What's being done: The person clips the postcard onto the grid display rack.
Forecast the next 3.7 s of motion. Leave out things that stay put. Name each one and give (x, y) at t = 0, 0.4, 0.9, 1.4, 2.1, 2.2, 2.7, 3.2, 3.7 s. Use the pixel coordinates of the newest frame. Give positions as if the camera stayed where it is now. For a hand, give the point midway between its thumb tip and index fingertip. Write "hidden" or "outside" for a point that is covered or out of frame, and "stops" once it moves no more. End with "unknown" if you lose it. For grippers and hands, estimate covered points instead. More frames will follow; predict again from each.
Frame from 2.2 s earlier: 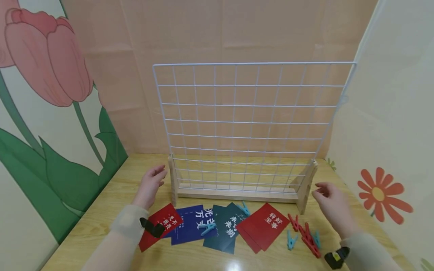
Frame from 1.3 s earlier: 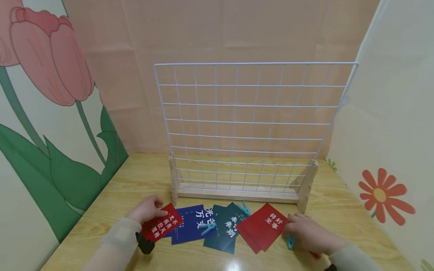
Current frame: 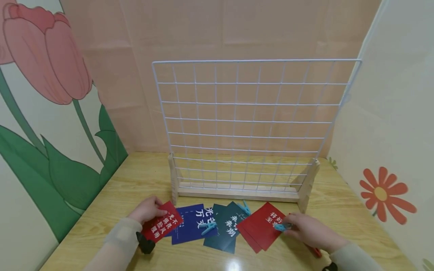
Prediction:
red postcard with eight white characters: (162, 224) (163, 221) (166, 221) (170, 219) (180, 216) (181, 215) (187, 210) (187, 198) hidden
light blue clothespin: (281, 227) (283, 229) (279, 225) (277, 226) (275, 227) (276, 227) (270, 219) (262, 207) hidden
left hand: (172, 209) (174, 202) (174, 199) (176, 196) (179, 195) (180, 196) (182, 193) (181, 183) unknown
right hand: (290, 232) (293, 231) (290, 230) (288, 228) (284, 223) (283, 222) (278, 215) (270, 202) unknown

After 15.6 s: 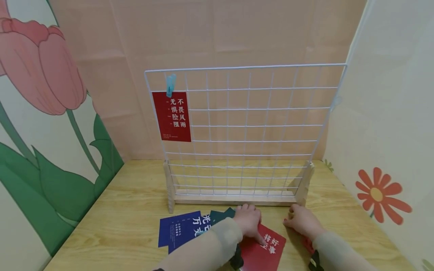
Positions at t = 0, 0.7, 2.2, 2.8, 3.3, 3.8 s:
red postcard reading 好事将至: (263, 249) (263, 248) (254, 223) (237, 197) (226, 174) hidden
red clothespin: (288, 218) (286, 218) (284, 207) (276, 180) (264, 158) hidden
left hand: (271, 234) (274, 224) (253, 195) (233, 174) (221, 153) unknown
right hand: (295, 218) (294, 216) (290, 202) (284, 177) (274, 155) unknown

